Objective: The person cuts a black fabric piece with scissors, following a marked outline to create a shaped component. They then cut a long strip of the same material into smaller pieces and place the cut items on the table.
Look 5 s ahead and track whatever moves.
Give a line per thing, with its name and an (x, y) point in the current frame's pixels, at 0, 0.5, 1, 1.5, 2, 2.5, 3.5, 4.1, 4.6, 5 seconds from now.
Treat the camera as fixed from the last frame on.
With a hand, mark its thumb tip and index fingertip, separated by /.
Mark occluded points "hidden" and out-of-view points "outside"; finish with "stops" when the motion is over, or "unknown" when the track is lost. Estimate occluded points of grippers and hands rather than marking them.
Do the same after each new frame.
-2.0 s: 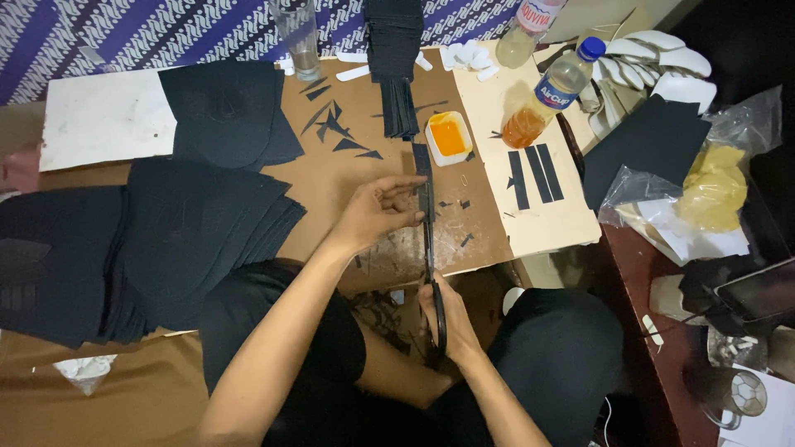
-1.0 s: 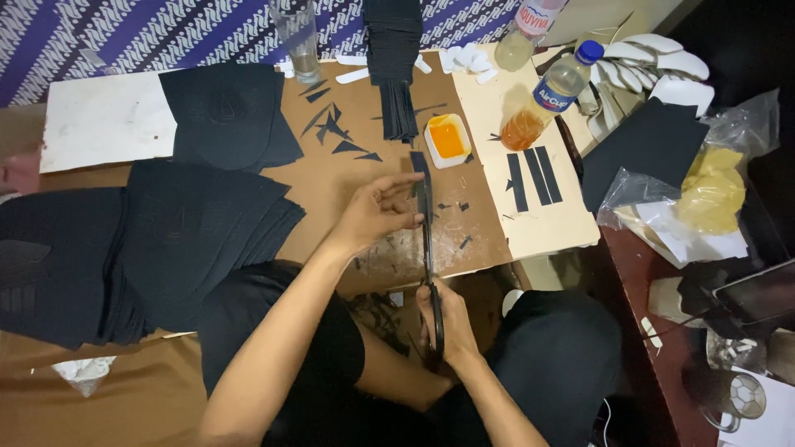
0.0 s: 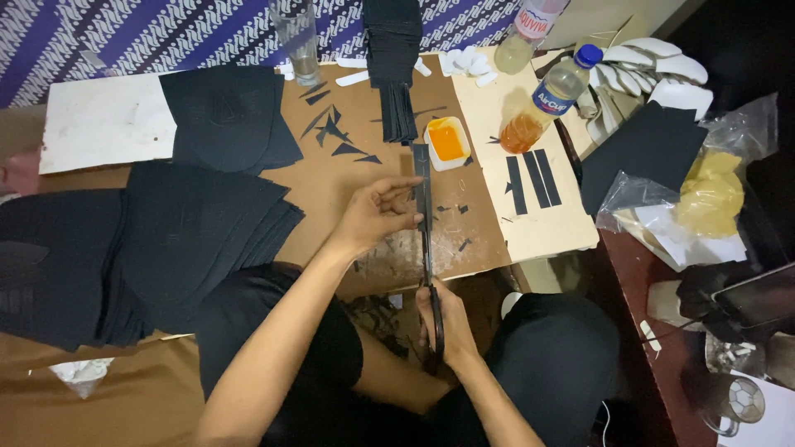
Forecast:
black fabric strip: (422, 185) (418, 186) (423, 191) (419, 192) (423, 198) (419, 200) (421, 206) stops
right hand: (418, 285)/(419, 312) (414, 292)/(421, 315) (419, 288)/(424, 309) (414, 293)/(422, 313) (418, 282)/(422, 304) (414, 285)/(422, 309) (417, 280)/(418, 308) (422, 274)/(418, 300) (419, 272)/(419, 300) (416, 276)/(416, 294)

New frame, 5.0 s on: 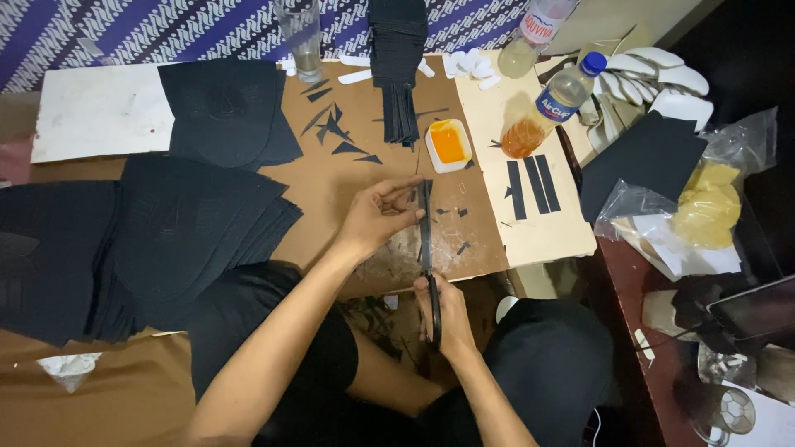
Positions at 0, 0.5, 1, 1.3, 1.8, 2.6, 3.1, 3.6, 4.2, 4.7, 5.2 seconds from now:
large black scissors: (429, 267) (431, 260) (435, 245) (475, 231) (475, 239) (477, 239) (433, 301) (425, 299) (427, 301) (428, 301) (438, 297)
black fabric strip: (424, 214) (426, 211) (420, 204) (412, 204) (404, 204) (431, 226) (400, 192) (399, 203) (400, 206) (402, 205) (396, 190)
left hand: (425, 213)/(420, 177) (432, 210)/(422, 176) (423, 193)/(418, 159) (410, 197)/(406, 187) (406, 200)/(401, 204) (433, 242)/(438, 211) (391, 218)/(403, 195) (383, 228)/(404, 209) (386, 231)/(404, 210) (386, 233)/(405, 210) (384, 226)/(403, 196)
right hand: (415, 278)/(414, 296) (421, 268)/(417, 297) (421, 245)/(425, 272) (444, 241)/(448, 251) (434, 247)/(440, 247) (430, 249)/(448, 250) (426, 317)/(419, 321) (414, 314)/(424, 328) (416, 319)/(422, 327) (418, 320)/(425, 332) (440, 317)/(425, 325)

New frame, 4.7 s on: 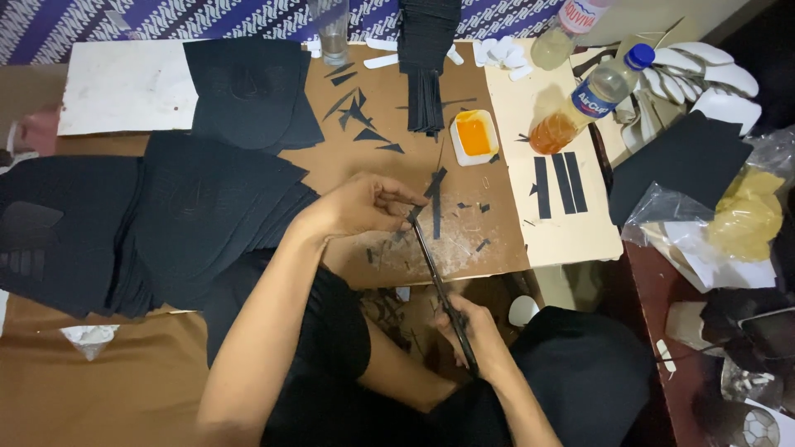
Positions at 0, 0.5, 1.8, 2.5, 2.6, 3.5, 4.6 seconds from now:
large black scissors: (445, 298) (454, 294) (514, 219) (423, 275) (422, 274) (426, 273) (464, 253)
black fabric strip: (425, 197) (420, 182) (461, 228) (409, 194) (408, 196) (408, 193) (387, 191)
left hand: (407, 226)/(427, 203) (405, 218)/(426, 188) (448, 241)/(447, 238) (396, 197)/(399, 206) (396, 198)/(398, 206) (394, 196)/(397, 202) (372, 187)/(378, 189)
right hand: (433, 316)/(440, 329) (455, 314)/(440, 322) (460, 220)/(484, 220) (416, 287)/(418, 312) (411, 286)/(419, 304) (412, 280)/(421, 303) (454, 258)/(450, 288)

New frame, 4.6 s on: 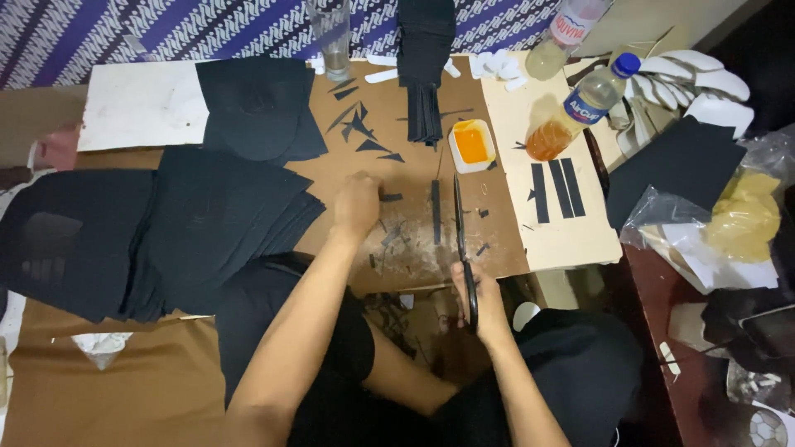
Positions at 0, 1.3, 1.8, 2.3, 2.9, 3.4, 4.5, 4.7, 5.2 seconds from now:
large black scissors: (463, 255) (431, 260) (428, 259) (427, 259) (426, 261) (494, 225) (449, 274) (444, 273) (439, 271)
black fabric strip: (389, 197) (411, 189) (412, 188) (411, 190) (405, 197) (433, 214) (434, 202) stops
left hand: (375, 194)/(380, 196) (407, 190)/(409, 187) (407, 191)/(408, 187) (405, 192)/(408, 186) (403, 197)/(405, 193) (431, 209)/(433, 207) (432, 195)/(432, 198) (431, 194)/(432, 199) (426, 190)/(428, 195)
right hand: (453, 259)/(451, 289) (425, 270)/(427, 287) (419, 268)/(421, 294) (420, 268)/(419, 295) (408, 272)/(414, 296) (444, 238)/(465, 245) (440, 285)/(439, 301) (433, 283)/(430, 300) (426, 282)/(433, 296)

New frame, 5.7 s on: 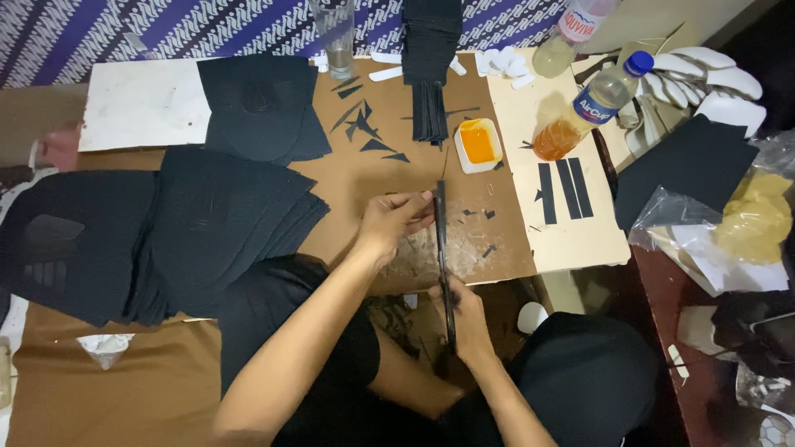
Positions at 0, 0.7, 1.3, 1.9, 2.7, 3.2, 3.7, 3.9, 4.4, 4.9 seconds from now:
large black scissors: (445, 276) (504, 237) (514, 251) stops
black fabric strip: (435, 201) (430, 198) (451, 263) (463, 268) (453, 270) (446, 277) (486, 264) (510, 256) (551, 203) (543, 230)
rounded black fabric panel with markings: (257, 108) (257, 108) (257, 108) (257, 108) (261, 109) (254, 88) (349, 150) (449, 184) (482, 115) (461, 137)
left hand: (432, 194)/(432, 198) (431, 199)/(429, 198) (448, 273)/(446, 267) (299, 200)/(296, 194) (260, 127)/(205, 110) (254, 100)/(215, 94) (327, 220)/(331, 164) (383, 220)/(407, 164) (429, 147)/(430, 78) (406, 169)/(419, 134)
right hand: (427, 283)/(432, 305) (503, 264)/(527, 259) (467, 260)/(470, 256) (464, 273)/(471, 257) (459, 276)/(459, 270) (454, 283)/(459, 271) (489, 280)/(502, 281) (518, 258)/(518, 243) (553, 211)/(566, 191) (551, 236)/(559, 229)

